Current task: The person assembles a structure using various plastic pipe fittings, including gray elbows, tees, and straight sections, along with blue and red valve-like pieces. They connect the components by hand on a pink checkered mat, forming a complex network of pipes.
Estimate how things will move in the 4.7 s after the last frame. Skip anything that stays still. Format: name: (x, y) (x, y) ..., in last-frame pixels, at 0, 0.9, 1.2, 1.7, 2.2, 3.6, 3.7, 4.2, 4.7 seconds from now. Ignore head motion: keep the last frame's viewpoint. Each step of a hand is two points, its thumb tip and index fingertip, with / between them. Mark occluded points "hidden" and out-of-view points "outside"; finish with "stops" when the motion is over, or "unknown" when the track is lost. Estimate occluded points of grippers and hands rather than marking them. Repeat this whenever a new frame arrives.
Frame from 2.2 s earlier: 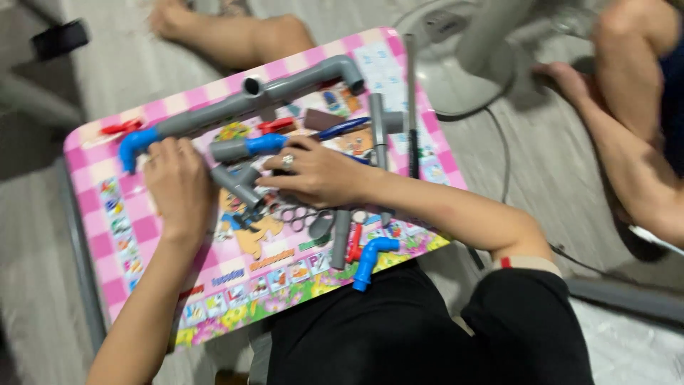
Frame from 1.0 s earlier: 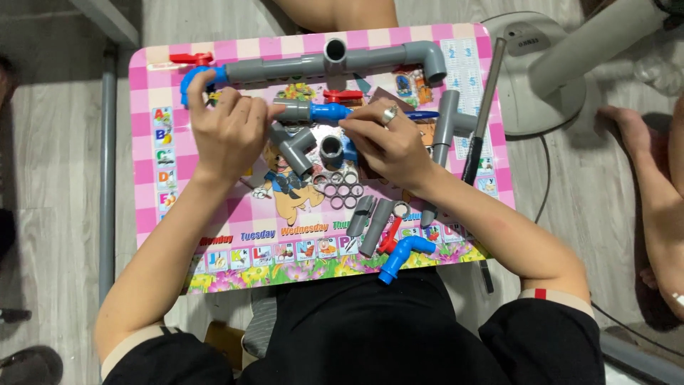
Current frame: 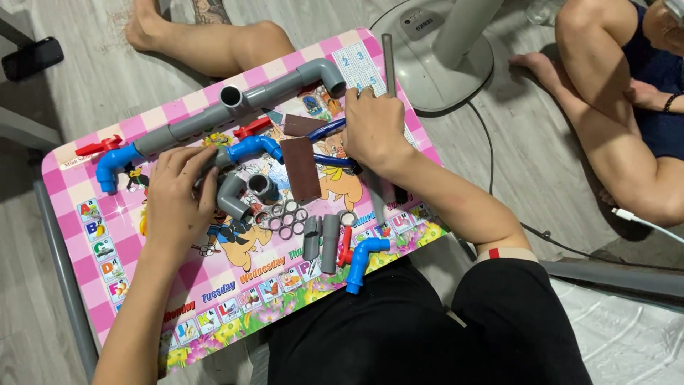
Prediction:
blue faucet with red handle and gray adapter: (235, 153) (157, 137) (114, 163) (94, 180) (107, 169) (180, 190) (179, 191) (161, 176) (189, 159)
gray tee with long tapered pipe: (372, 182) (285, 137) (251, 120) (258, 126) (296, 118) (282, 179) (283, 179) (277, 161) (298, 194)
left hand: (215, 165)/(217, 146) (184, 173)/(157, 136) (157, 174)/(137, 147) (108, 174)/(125, 154) (158, 166)/(131, 145) (232, 197)/(211, 167) (232, 196)/(213, 166) (205, 186)/(173, 162) (182, 171)/(179, 147)
right hand: (355, 126)/(360, 97) (302, 102)/(313, 64) (286, 108)/(290, 92) (287, 110)/(296, 96) (310, 105)/(324, 63) (251, 185)/(229, 182) (255, 185)/(228, 181) (270, 179)/(248, 126) (293, 218)/(281, 169)

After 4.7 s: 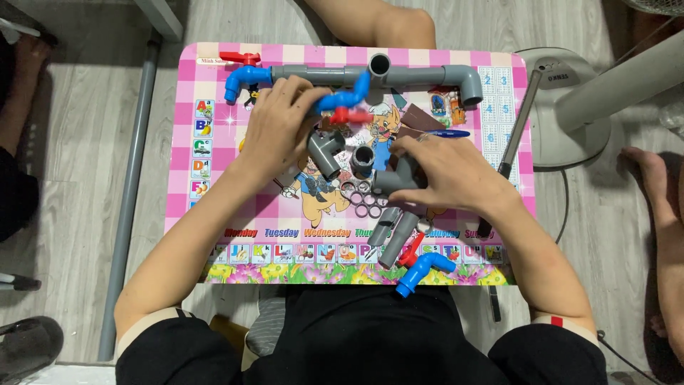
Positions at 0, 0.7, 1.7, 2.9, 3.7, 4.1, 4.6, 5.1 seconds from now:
blue faucet with red handle and gray adapter: (326, 104) (333, 119) (333, 119) (333, 119) (333, 119) (337, 118) (304, 87) (308, 99)
gray tee with long tapered pipe: (404, 180) (420, 185) stops
gray elbow with straight pipe: (442, 76) (442, 76) (427, 61) (463, 45) (433, 99) (418, 105) (414, 118) (398, 139)
blue faucet with red handle and gray adapter: (262, 75) (262, 75) (235, 64) (237, 66) (255, 73) stops
gray tee fitting: (378, 72) (378, 72) (363, 54) (363, 42) (369, 70) (368, 65) stops
short gray straight pipe: (326, 76) (326, 76) (313, 63) (315, 57) (329, 75) (317, 71) stops
left hand: (316, 111)/(328, 89) (294, 98)/(315, 93) (355, 68)/(336, 46) (358, 56)/(345, 36) (334, 89)/(335, 61) (330, 122)/(336, 103) (296, 97)/(306, 73) (316, 109)/(329, 90)
right hand: (391, 199)/(399, 150) (466, 99)/(459, 84) (426, 64)/(432, 46) (477, 11)/(485, 37) (440, 113)/(431, 85) (419, 114)/(413, 92) (415, 137)/(422, 102) (394, 149)/(395, 119)

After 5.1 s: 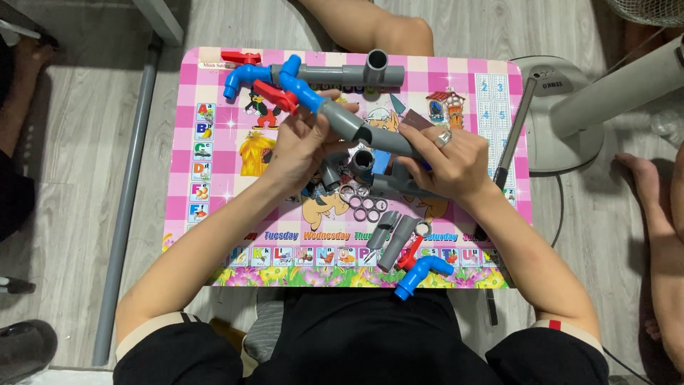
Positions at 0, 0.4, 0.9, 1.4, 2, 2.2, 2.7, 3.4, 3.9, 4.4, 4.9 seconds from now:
blue faucet with red handle and gray adapter: (315, 103) (319, 121) (305, 112) (322, 129) (327, 155) (318, 156) (323, 159) (322, 152) (324, 153) (294, 115) (317, 127)
gray elbow with straight pipe: (404, 144) (403, 144) (412, 134) (401, 142) (401, 156) (414, 156) (410, 174) (404, 173) (404, 179) (439, 131) (421, 146)
left hand: (323, 113)/(336, 94) (348, 133)/(348, 105) (328, 115)/(331, 97) (366, 134)/(338, 108) (370, 168)/(361, 142) (361, 169)/(355, 143) (365, 174)/(365, 151) (368, 172)/(365, 145) (375, 175)/(370, 146) (336, 124)/(325, 98) (360, 146)/(350, 114)
right hand: (399, 154)/(401, 124) (396, 152)/(397, 123) (407, 145)/(412, 122) (400, 148)/(409, 138) (387, 164)/(404, 145) (407, 165)/(409, 139) (406, 186)/(405, 165) (398, 178)/(401, 166) (396, 186)/(403, 169) (444, 151)/(441, 113) (427, 158)/(426, 131)

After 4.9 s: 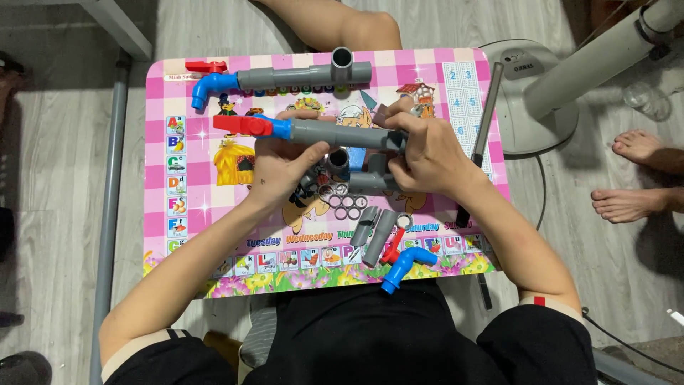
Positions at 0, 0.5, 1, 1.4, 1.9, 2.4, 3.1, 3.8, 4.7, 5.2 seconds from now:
blue faucet with red handle and gray adapter: (284, 129) (298, 144) (301, 150) (289, 140) (326, 118) (346, 105) (341, 114) (325, 144) (332, 115) (334, 118)
gray elbow with straight pipe: (393, 140) (383, 156) (381, 159) (385, 145) (396, 130) (409, 116) (401, 119) (403, 142) (406, 122) (404, 123)
left hand: (330, 145)/(317, 114) (345, 163)/(331, 131) (350, 167)/(334, 140) (334, 149)/(324, 124) (345, 162)/(342, 135) (270, 103)/(280, 98) (292, 124)/(304, 91) (331, 159)/(330, 127) (281, 120)/(276, 69) (259, 88)/(257, 63)
right hand: (401, 151)/(396, 125) (391, 164)/(378, 135) (392, 166)/(376, 138) (384, 156)/(369, 126) (376, 142)/(375, 113) (390, 124)/(403, 105) (389, 125)/(391, 108) (391, 158)/(381, 134) (391, 135)/(389, 108) (386, 138)/(385, 105)

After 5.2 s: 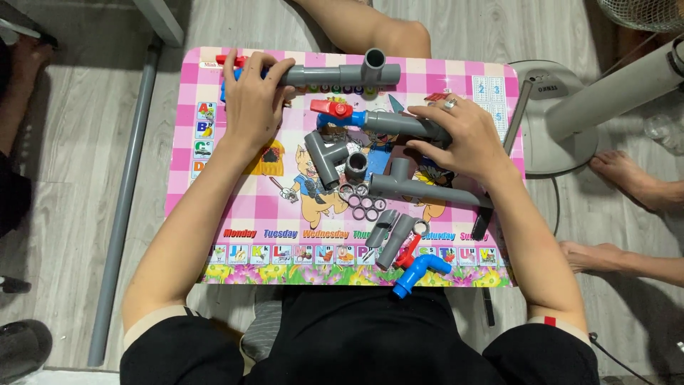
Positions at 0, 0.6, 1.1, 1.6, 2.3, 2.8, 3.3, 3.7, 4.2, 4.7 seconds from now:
blue faucet with red handle and gray adapter: (251, 74) (265, 97) (274, 137) (263, 149) (252, 138) (249, 141) (284, 142) (294, 139) (295, 147) (297, 145)
gray tee fitting: (373, 68) (433, 125) (431, 158) (421, 152) (459, 112) (440, 120) (445, 105) stops
short gray straight pipe: (323, 76) (362, 105) (380, 150) (387, 149) (359, 98) (350, 107) (374, 151) (391, 154) (380, 164) (387, 167)
left hand: (290, 84)/(292, 59) (320, 94)/(329, 83) (351, 124)/(373, 126) (373, 159)/(362, 137) (334, 111)/(339, 82) (330, 123)/(334, 86) (362, 152)/(390, 138) (356, 138)/(371, 130) (360, 144)/(364, 142) (368, 148)/(363, 143)
right hand: (411, 142)/(413, 110) (412, 136)/(436, 92) (406, 169)/(420, 143) (427, 147)/(425, 163) (466, 114)/(467, 104) (451, 109)/(445, 96) (384, 169)/(389, 126) (386, 162)/(386, 137) (387, 169)/(375, 144) (386, 179)/(385, 154)

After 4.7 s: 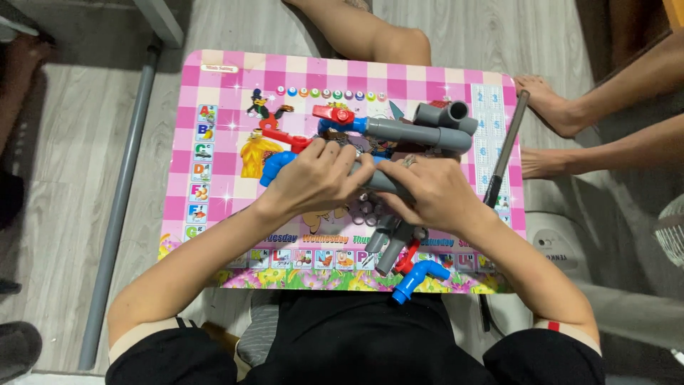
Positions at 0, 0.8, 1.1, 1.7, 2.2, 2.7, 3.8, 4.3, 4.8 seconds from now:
blue faucet with red handle and gray adapter: (291, 161) (284, 126) (270, 139) (296, 137) (311, 153) (312, 168) (362, 195) (360, 197) (356, 206)
short gray straight pipe: (383, 180) (389, 111) (421, 114) (406, 160) (391, 180) (383, 180) (442, 197) (443, 191) (449, 182)
left hand: (364, 161)/(358, 156) (356, 119)/(350, 113) (345, 137)/(340, 121) (338, 149)/(358, 147) (344, 161)/(369, 157) (345, 172)/(362, 163) (343, 165)/(341, 174) (345, 178)/(344, 174) (345, 219)/(341, 204)
right hand: (382, 192)/(381, 166) (396, 82)/(404, 86) (426, 75)/(441, 100) (407, 166)/(408, 144) (393, 186)/(388, 159) (377, 187)/(379, 163) (388, 184)/(397, 188) (383, 184)/(386, 183) (374, 170)/(387, 183)

